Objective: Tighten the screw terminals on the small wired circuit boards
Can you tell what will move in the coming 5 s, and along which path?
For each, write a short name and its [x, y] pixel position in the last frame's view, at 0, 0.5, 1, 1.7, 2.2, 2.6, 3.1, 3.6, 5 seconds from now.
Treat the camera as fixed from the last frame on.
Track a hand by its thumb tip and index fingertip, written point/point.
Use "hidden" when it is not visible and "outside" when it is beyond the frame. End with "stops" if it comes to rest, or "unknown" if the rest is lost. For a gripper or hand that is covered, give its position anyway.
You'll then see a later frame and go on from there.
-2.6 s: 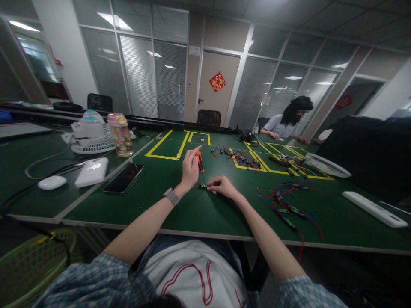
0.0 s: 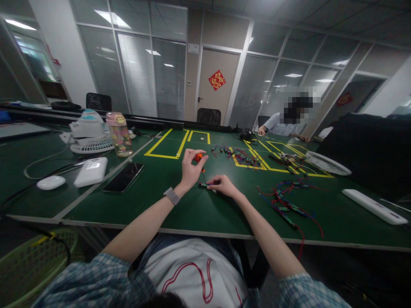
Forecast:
left hand: [206, 156]/[206, 152] [203, 155]/[205, 151] [202, 155]/[205, 151] [202, 155]/[205, 151] [202, 155]/[204, 150] [197, 153]/[203, 147] [197, 154]/[204, 147] [199, 154]/[204, 147] [201, 155]/[204, 150]

